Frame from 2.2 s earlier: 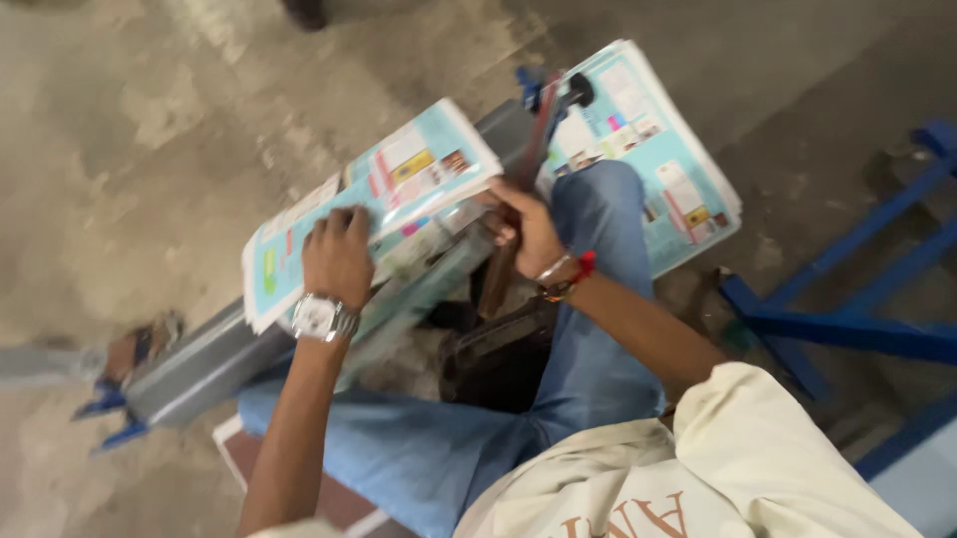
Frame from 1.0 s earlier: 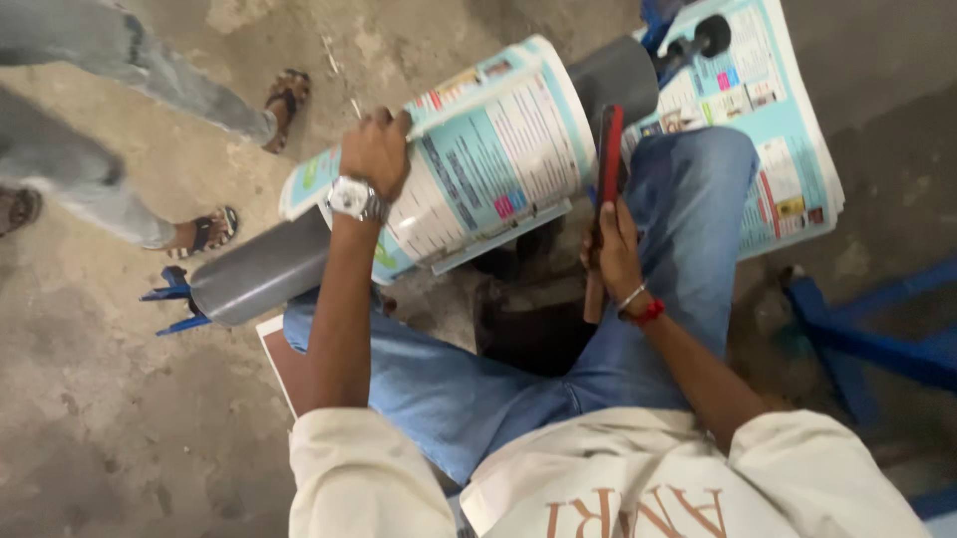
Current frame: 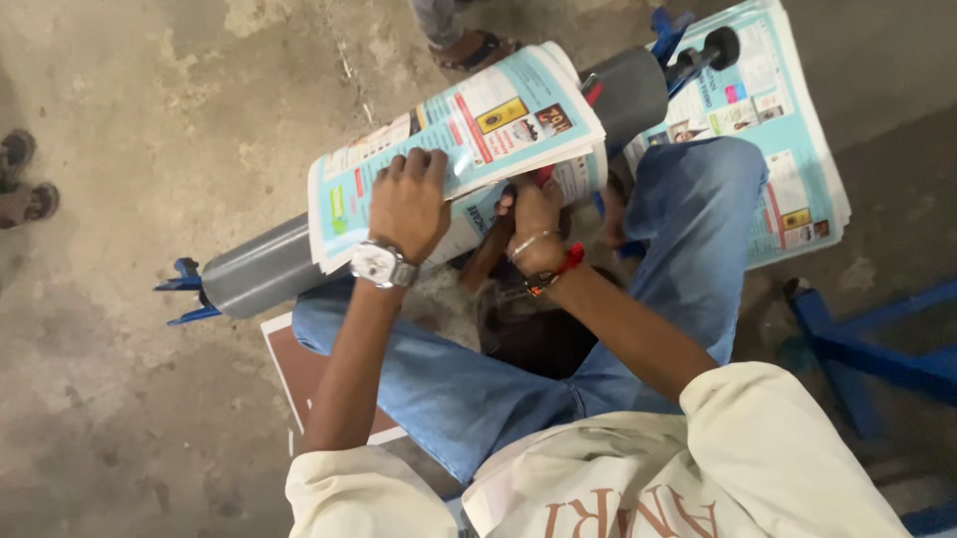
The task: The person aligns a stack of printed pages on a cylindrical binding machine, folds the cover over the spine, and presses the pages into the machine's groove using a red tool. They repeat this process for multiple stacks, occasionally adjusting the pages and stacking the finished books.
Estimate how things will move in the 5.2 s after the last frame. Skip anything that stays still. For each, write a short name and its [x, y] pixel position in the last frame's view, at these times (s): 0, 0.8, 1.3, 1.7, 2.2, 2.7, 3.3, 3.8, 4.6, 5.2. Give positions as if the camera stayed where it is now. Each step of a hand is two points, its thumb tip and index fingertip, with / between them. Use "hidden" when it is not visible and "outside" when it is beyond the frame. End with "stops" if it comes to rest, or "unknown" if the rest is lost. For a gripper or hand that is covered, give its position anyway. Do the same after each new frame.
red blade tool with wooden handle: [526, 194] [611, 229] [491, 267] [538, 220] [589, 221] [541, 246] [566, 208] [538, 211] [579, 200] [538, 239]
stack of turquoise printed sheets: [452, 149] [455, 143] [427, 119] [474, 156] [454, 129] [446, 142] [447, 152] [440, 122] [453, 132] [471, 157]
grey roller wrapped with printed sheets: [456, 187] [465, 189] [467, 171] [466, 182] [472, 181] [467, 187] [463, 196] [473, 174] [470, 191] [470, 192]
left hand: [446, 199]/[437, 158] [416, 192]/[425, 161] [418, 144]/[417, 121] [459, 206]/[457, 168] [434, 162]/[436, 129] [406, 186]/[416, 143] [407, 199]/[417, 156] [430, 161]/[421, 124] [424, 170]/[430, 139] [449, 194]/[448, 159]
right hand: [506, 164]/[512, 170] [614, 219]/[599, 224] [516, 263]/[512, 270] [536, 176]/[536, 177] [593, 203]/[575, 203] [527, 252]/[522, 249] [521, 229]/[529, 214] [522, 171]/[520, 173] [575, 198]/[560, 219] [529, 177]/[526, 172]

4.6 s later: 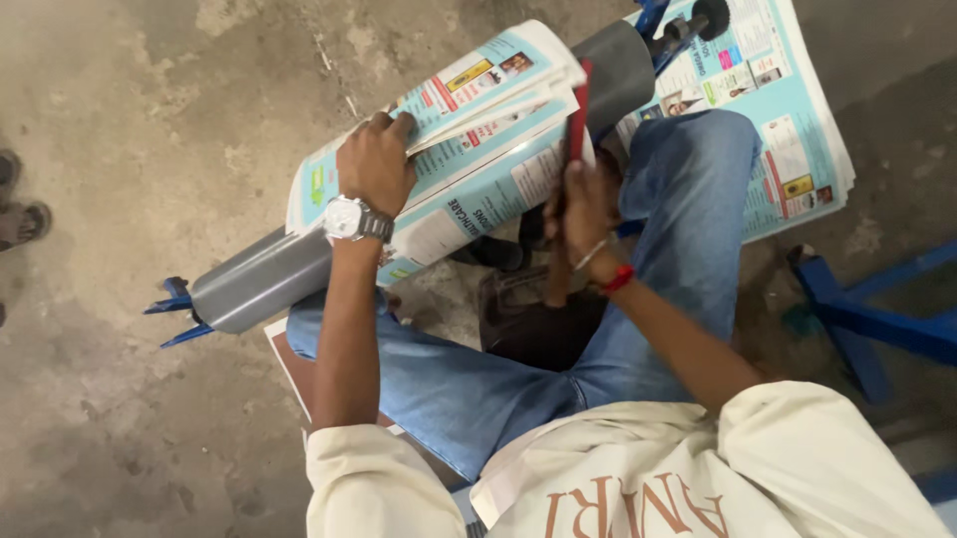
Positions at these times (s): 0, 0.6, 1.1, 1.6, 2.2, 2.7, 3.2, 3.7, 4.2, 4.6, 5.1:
red blade tool with wooden handle: [570, 179] [530, 224] [602, 217] [586, 186] [533, 257] [527, 212] [534, 185] [539, 161] [464, 171] [510, 172] [562, 172]
stack of turquoise printed sheets: [434, 120] [454, 144] [450, 138] [433, 113] [453, 155] [416, 104] [430, 144] [408, 122] [379, 112] [410, 106] [397, 129]
grey roller wrapped with printed sheets: [456, 179] [456, 181] [469, 191] [467, 169] [448, 166] [455, 160] [466, 181] [471, 164] [469, 153] [480, 152] [473, 169]
left hand: [407, 161]/[410, 128] [435, 184]/[429, 149] [413, 191]/[420, 163] [408, 154]/[406, 128] [446, 214]/[435, 168] [403, 141]/[395, 113] [400, 197]/[397, 155] [397, 158]/[389, 130] [392, 117]/[390, 99] [396, 122]/[394, 104] [382, 159]/[376, 140]
right hand: [565, 177]/[551, 201] [514, 160]/[511, 156] [603, 188]/[590, 190] [569, 193]/[560, 202] [538, 185]/[537, 181] [533, 186]/[505, 200] [493, 260]/[489, 254] [543, 181]/[540, 186] [475, 160]/[506, 138] [706, 80]/[688, 68] [581, 212]/[493, 195]

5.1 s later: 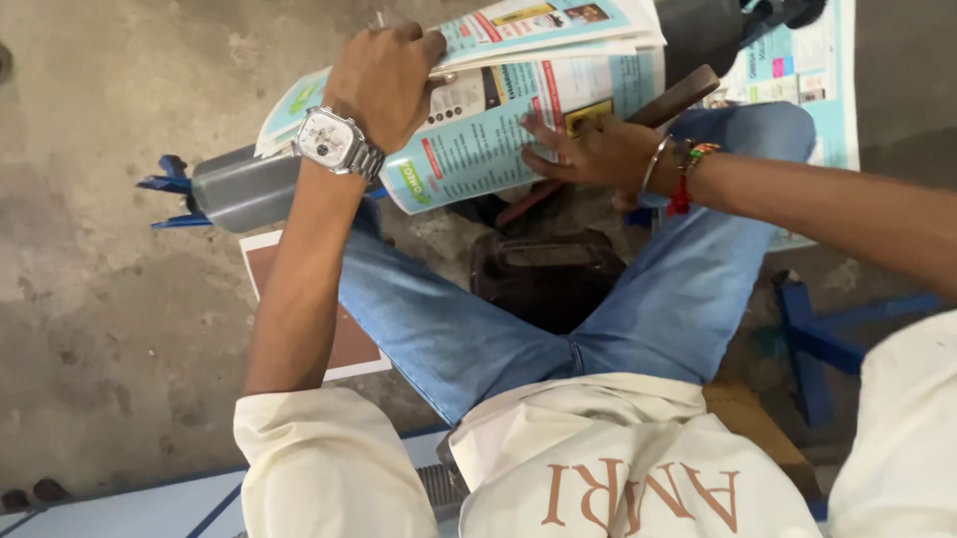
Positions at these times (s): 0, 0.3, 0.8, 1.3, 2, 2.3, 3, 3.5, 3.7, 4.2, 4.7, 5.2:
red blade tool with wooden handle: [606, 145] [607, 162] [595, 107] [566, 138] [674, 181] [519, 213] [586, 176] [646, 187] [590, 217] [597, 169] [664, 171] [664, 160]
stack of turquoise printed sheets: [456, 52] [439, 37] [467, 43] [477, 54] [488, 73] [514, 62] [493, 43] [544, 41] [535, 49] [508, 86] [497, 63] [504, 50]
left hand: [433, 81]/[430, 59] [441, 62]/[439, 40] [445, 59]/[442, 43] [450, 98]/[441, 56] [433, 124]/[449, 99] [430, 128]/[435, 87] [468, 68]/[465, 40] [412, 115]/[434, 76] [414, 124]/[442, 72] [471, 143]/[467, 90] [448, 99]/[454, 85] [453, 82]/[464, 62]
right hand: [611, 191]/[531, 152] [623, 198]/[530, 148] [591, 48]/[567, 23] [574, 44]/[565, 38] [677, 170]/[647, 181] [519, 235]/[525, 217] [555, 95]/[554, 89] [634, 163]/[614, 173] [591, 162]/[569, 180] [586, 117]/[588, 112] [648, 163]/[635, 156] [637, 149]/[620, 157]

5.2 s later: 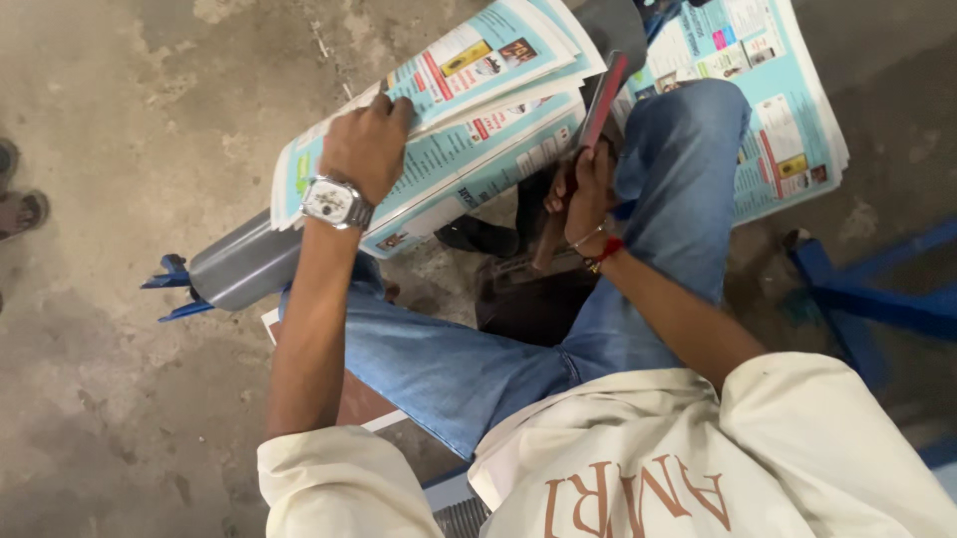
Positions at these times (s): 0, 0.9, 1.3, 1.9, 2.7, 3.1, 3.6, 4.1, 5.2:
red blade tool with wooden handle: [583, 157] [467, 182] [466, 127] [472, 329] [508, 287] [439, 323] stops
stack of turquoise printed sheets: [434, 93] [430, 123] [427, 95] [425, 109] [402, 106] [404, 207] [468, 225] [472, 209] [490, 289]
grey roller wrapped with printed sheets: [456, 157] [427, 154] [436, 153] [460, 166] [335, 115] stops
left hand: [395, 131]/[401, 112] [401, 174]/[400, 148] [387, 149]/[394, 124] [388, 151]/[393, 132] [351, 157]/[354, 140] [352, 292]/[358, 244] [312, 365]/[326, 349] [352, 349]/[372, 328] [250, 382]/[217, 345]
right hand: [589, 149]/[577, 161] [514, 136]/[507, 145] [502, 121]/[493, 122] [487, 337]/[483, 330] [455, 283]/[463, 272] [512, 18]/[503, 42] [579, 339]/[577, 314] [549, 103]/outside [692, 164]/[684, 107]

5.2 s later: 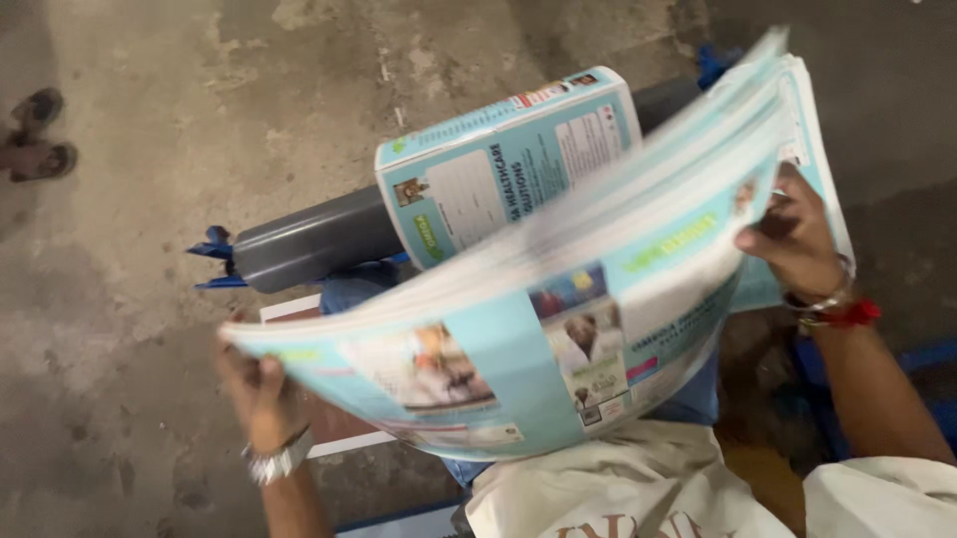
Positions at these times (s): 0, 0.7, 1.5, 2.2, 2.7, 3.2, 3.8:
stack of turquoise printed sheets: [531, 321] [513, 276] [461, 223] [483, 209] [526, 167] [589, 319] [554, 186]
left hand: [276, 368]/[245, 326] [366, 374]/[353, 350] [404, 279]/[387, 257] [415, 319]/[394, 296] [398, 312]/[372, 294] [347, 362]/[340, 330] [387, 348]/[369, 337]
right hand: [736, 243]/[734, 193] [711, 296]/[730, 246] [527, 413]/[527, 247] [478, 183]/[492, 113] [707, 104]/[704, 3] [795, 276]/[847, 208] [748, 220]/[811, 179]

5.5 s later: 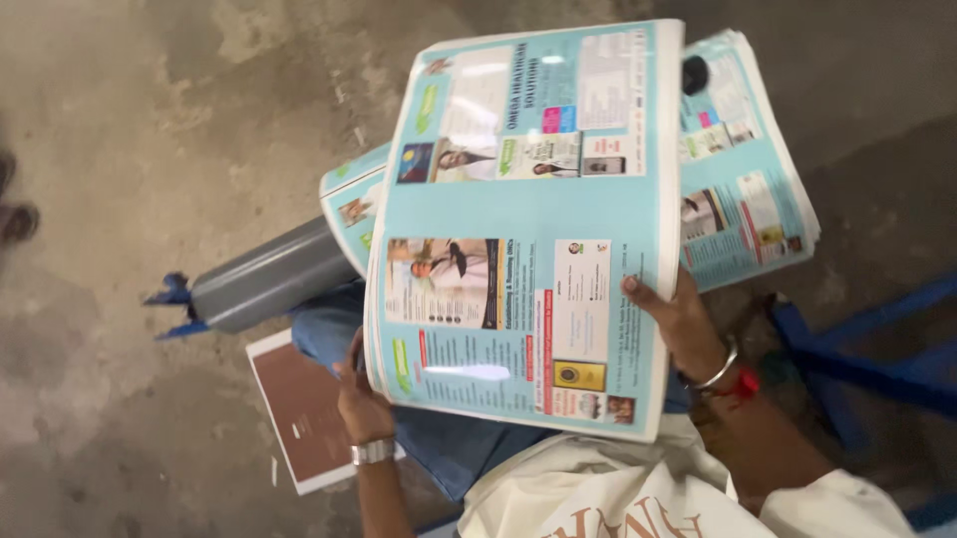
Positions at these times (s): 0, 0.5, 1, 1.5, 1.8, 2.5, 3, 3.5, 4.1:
red blade tool with wooden handle: [498, 330] [498, 330] [498, 330] [498, 330] [498, 330] [504, 291] [508, 261] [585, 165] [478, 376]
stack of turquoise printed sheets: [523, 232] [842, 241] [907, 352] [806, 169] [702, 165] hidden hidden hidden hidden
grey roller wrapped with printed sheets: [362, 217] [362, 217] [362, 217] [362, 217] [362, 217] [362, 217] [362, 217] [451, 174] [451, 158]
left hand: [344, 368]/[371, 338] [593, 336]/[597, 303] [764, 343]/[761, 345] [752, 283]/[705, 283] [728, 295]/[654, 277] [517, 307]/[496, 299] [480, 244]/[471, 223] [418, 182]/[401, 156] [481, 236]/[473, 157]
right hand: [625, 283]/[619, 270] outside unknown

